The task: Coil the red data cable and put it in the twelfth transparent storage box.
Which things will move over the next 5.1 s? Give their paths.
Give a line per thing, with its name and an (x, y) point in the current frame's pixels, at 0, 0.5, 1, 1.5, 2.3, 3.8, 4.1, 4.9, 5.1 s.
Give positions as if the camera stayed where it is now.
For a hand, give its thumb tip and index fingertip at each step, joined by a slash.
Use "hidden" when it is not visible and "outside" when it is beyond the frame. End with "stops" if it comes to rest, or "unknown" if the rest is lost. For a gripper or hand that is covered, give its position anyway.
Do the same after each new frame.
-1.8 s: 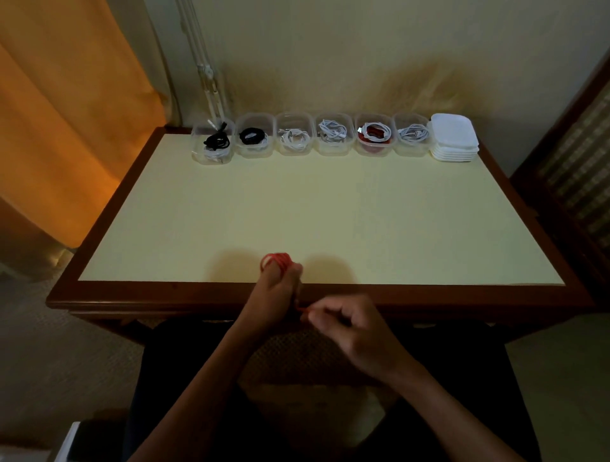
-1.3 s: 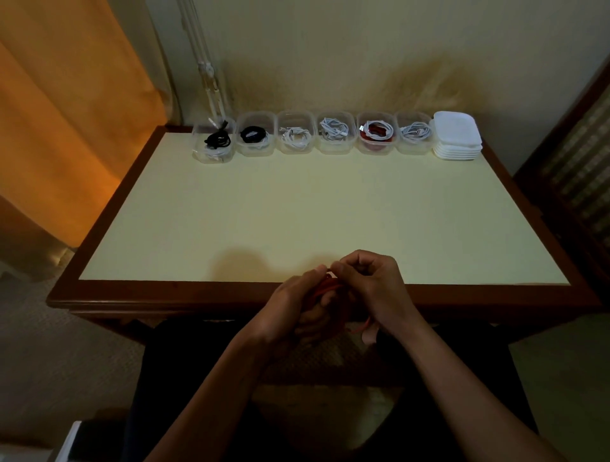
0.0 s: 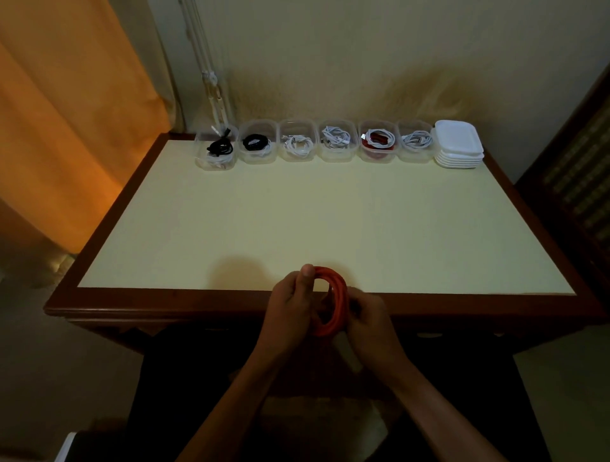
red data cable: (331, 300) (332, 291) (336, 301) (312, 290) (304, 309) (340, 317) (345, 323) (400, 298) (391, 306)
left hand: (310, 264)/(317, 295) (315, 265)/(320, 286) (314, 275)/(316, 293) (305, 262)/(295, 267) (309, 284)/(297, 277) (328, 268)/(314, 293) (337, 296)/(333, 330) (306, 337)/(299, 356) (357, 323)/(365, 323)
right hand: (332, 299)/(318, 299) (329, 315)/(325, 278) (323, 276)/(337, 272) (370, 270)/(344, 297) (351, 289)/(343, 301) (330, 313)/(329, 281) (335, 325)/(334, 289) (431, 293)/(423, 275) (415, 289)/(406, 286)

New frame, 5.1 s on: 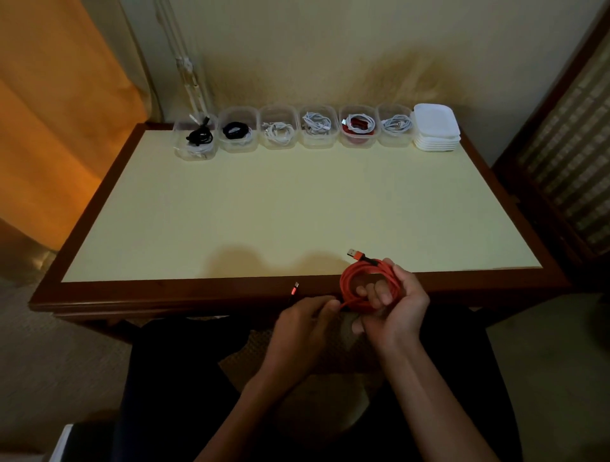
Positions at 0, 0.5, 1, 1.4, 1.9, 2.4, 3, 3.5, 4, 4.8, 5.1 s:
red data cable: (368, 285) (354, 295) (332, 309) (313, 315) (307, 307) (304, 318) (312, 326) (313, 317) (322, 302) (351, 287) (333, 290)
left hand: (336, 302)/(345, 302) (331, 310)/(320, 312) (316, 298)/(332, 320) (302, 309)/(320, 313) (307, 311)/(315, 326) (299, 311)/(302, 306) (302, 308)/(310, 320) (308, 291)/(312, 291) (324, 294)/(303, 299) (317, 312)/(312, 307) (311, 318)/(328, 305)
right hand: (391, 268)/(382, 265) (376, 279)/(371, 289) (346, 290)/(338, 293) (332, 294)/(323, 287) (309, 327)/(309, 318) (319, 302)/(322, 328) (330, 307)/(319, 303) (340, 295)/(318, 308) (325, 317)/(322, 306) (357, 295)/(349, 291) (344, 297)/(332, 292)

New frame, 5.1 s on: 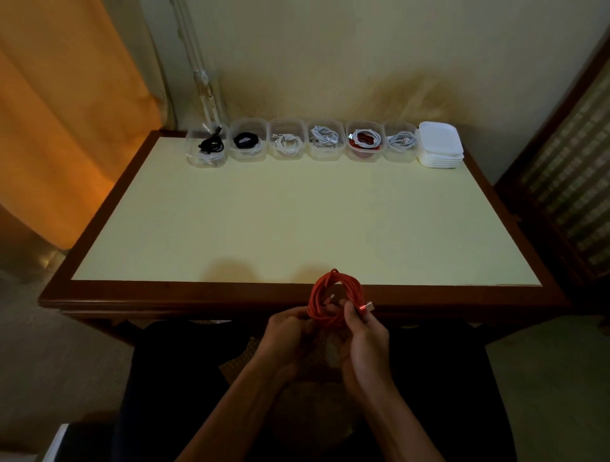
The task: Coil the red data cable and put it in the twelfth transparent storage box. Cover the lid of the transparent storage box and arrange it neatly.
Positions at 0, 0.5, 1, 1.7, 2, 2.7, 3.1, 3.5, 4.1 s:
red data cable: (335, 298) (373, 252) (420, 164) (397, 130) (401, 137) (401, 137) (401, 137) (401, 137) hidden
white plastic lid: (440, 139) (440, 139) (440, 139) (440, 139) (440, 139) (468, 147) (471, 149) (468, 120) (400, 130)
white plastic lid: hidden hidden hidden hidden hidden (442, 137) (456, 152) (434, 126) (367, 129)
left hand: (313, 325)/(329, 313) (331, 262)/(340, 265) (353, 170)/(362, 175) (385, 136)/(381, 137) (383, 129)/(382, 133) (439, 158)/(441, 157) (450, 167)/(450, 167) (410, 156)/(425, 147) (379, 155)/(368, 145)
right hand: (346, 305)/(334, 301) (372, 261)/(380, 258) (424, 166)/(434, 162) (408, 127)/(412, 125) (415, 126)/(412, 125) (482, 158)/(481, 157) (490, 158)/(487, 156) (477, 142)/(477, 142) (416, 154)/(410, 153)

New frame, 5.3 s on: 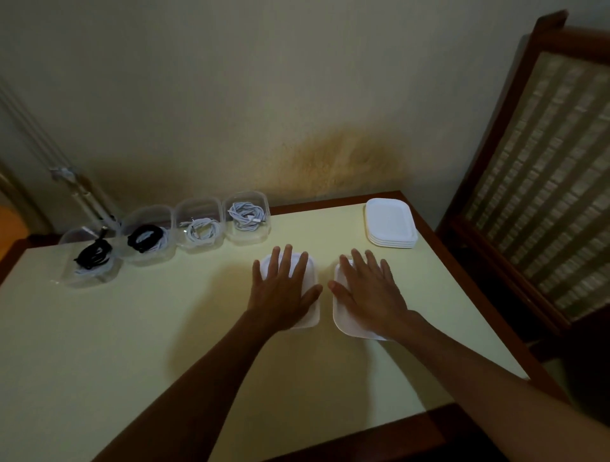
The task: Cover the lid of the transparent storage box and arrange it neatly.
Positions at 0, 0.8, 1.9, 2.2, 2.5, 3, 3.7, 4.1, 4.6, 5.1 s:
transparent box with white cables: (199, 226) (199, 226) (199, 226) (199, 226) (199, 226) (199, 226) (199, 226) (199, 226) (227, 235) (222, 236)
transparent box with white cables: (247, 218) (247, 218) (247, 218) (247, 218) (247, 218) (247, 218) (247, 218) (247, 218) (280, 226) (279, 227)
white plastic lid: (364, 297) (366, 307) (333, 327) stops
white plastic lid: (390, 220) (390, 220) (390, 221) (393, 219) (425, 216) (393, 217) (242, 209) (265, 209) (281, 217) (279, 221)
white plastic lid: hidden hidden hidden hidden (384, 215) (359, 208) (183, 215) (208, 215) (224, 224) (219, 226)
left hand: (324, 284)/(303, 253) (321, 287)/(311, 255) (365, 226)/(370, 225) (370, 221)/(373, 217) (387, 244)/(387, 236) (349, 230)/(355, 231) (177, 248)/(184, 239) (202, 244)/(210, 230) (250, 219)/(240, 206) (242, 224)/(238, 204)
right hand: (333, 280)/(341, 256) (327, 285)/(326, 264) (411, 251)/(407, 249) (421, 250)/(413, 246) (442, 247)/(437, 243) (413, 244)/(409, 249) (252, 225)/(254, 226) (264, 233)/(262, 228) (263, 193)/(276, 195) (255, 209)/(268, 201)

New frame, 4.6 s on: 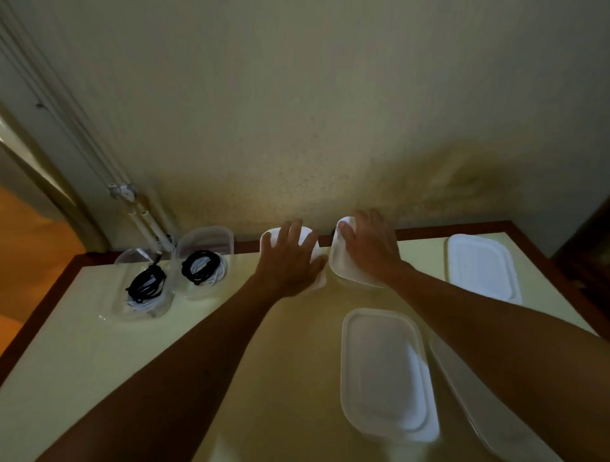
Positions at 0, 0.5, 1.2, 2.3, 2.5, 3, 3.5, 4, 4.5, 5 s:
transparent box with black and white cables: (141, 287) (141, 287) (141, 287) (141, 287) (141, 287) (141, 287) (141, 287) (141, 287) (119, 328) (129, 331)
transparent box with black and white cables: (203, 263) (203, 263) (203, 263) (203, 263) (203, 263) (203, 263) (203, 263) (203, 263) (208, 278) (226, 340)
white plastic lid: (483, 269) (483, 269) (483, 269) (496, 255) (473, 251) (186, 246) (113, 272) (118, 285) (91, 314) (99, 322)
white plastic lid: hidden hidden hidden (508, 256) (488, 259) (277, 227) (191, 253) (195, 256) (192, 260) (209, 335)
left hand: (327, 255)/(311, 234) (316, 261)/(308, 231) (317, 258)/(308, 229) (486, 271)/(458, 254) (497, 250)/(480, 259) (137, 263)/(160, 249) (126, 297)/(116, 286) (126, 327)/(109, 310) (96, 379)/(80, 354) (85, 383)/(94, 358)
right hand: (343, 222)/(354, 222) (331, 241)/(341, 227) (328, 248)/(340, 240) (510, 279)/(516, 283) (485, 282)/(487, 276) (283, 262)/(284, 266) (224, 292)/(213, 290) (227, 299)/(217, 293) (210, 287)/(201, 283) (259, 393)/(239, 388)

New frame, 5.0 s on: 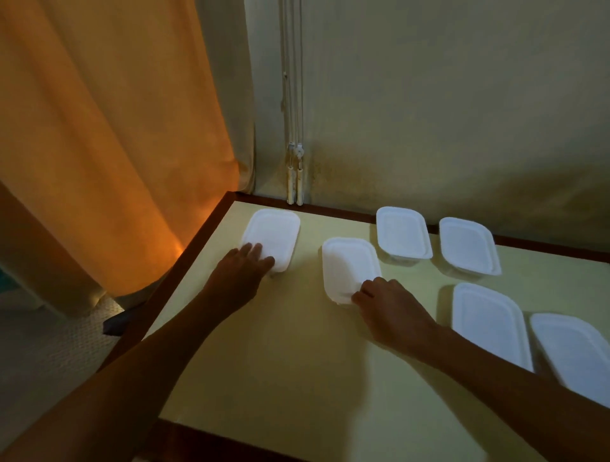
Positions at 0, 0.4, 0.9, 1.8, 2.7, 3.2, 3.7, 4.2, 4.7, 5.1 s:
transparent box with black and white cables: (271, 255) (313, 351) (311, 369) (327, 385) (394, 397) (388, 364) (373, 338) (345, 304) (342, 277) (342, 276)
transparent box with black and white cables: (350, 281) (415, 369) (420, 389) (420, 399) (388, 358) (379, 327) (361, 306) (333, 278) (331, 252) (331, 251)
transparent box with white cables: (464, 264) (464, 264) (464, 264) (464, 264) (464, 264) (464, 264) (464, 264) (464, 264) (452, 216) (414, 232)
transparent storage box: (567, 370) (567, 370) (567, 370) (567, 370) (568, 374) (566, 372) (489, 328) (479, 327) stops
white plastic lid: (577, 354) (577, 354) (577, 354) (577, 354) (585, 362) (583, 359) (503, 312) (487, 311) stops
white plastic lid: (469, 245) (469, 245) (469, 245) (469, 245) (469, 245) (469, 245) (469, 245) (469, 245) (455, 202) (416, 216)
white plastic lid: (270, 239) (316, 348) (316, 369) (335, 384) (417, 403) (410, 368) (393, 338) (359, 298) (354, 266) (352, 266)
white plastic lid: (351, 270) (420, 362) (427, 386) (429, 393) (401, 345) (394, 317) (373, 294) (341, 263) (338, 236) (338, 234)
left hand: (252, 278)/(260, 264) (323, 415)/(300, 384) (370, 372)/(347, 311) (332, 343)/(335, 319) (410, 360)/(384, 318) (406, 333)/(375, 299) (384, 307)/(354, 279) (352, 272)/(325, 250) (345, 245)/(327, 225) (346, 242)/(326, 223)
right hand: (381, 321)/(370, 312) (417, 436)/(428, 419) (393, 376)/(392, 341) (471, 385)/(464, 352) (558, 379)/(568, 346) outside (553, 323)/(545, 303) (518, 249)/(520, 237) (471, 228)/(466, 211) (465, 234)/(465, 221)

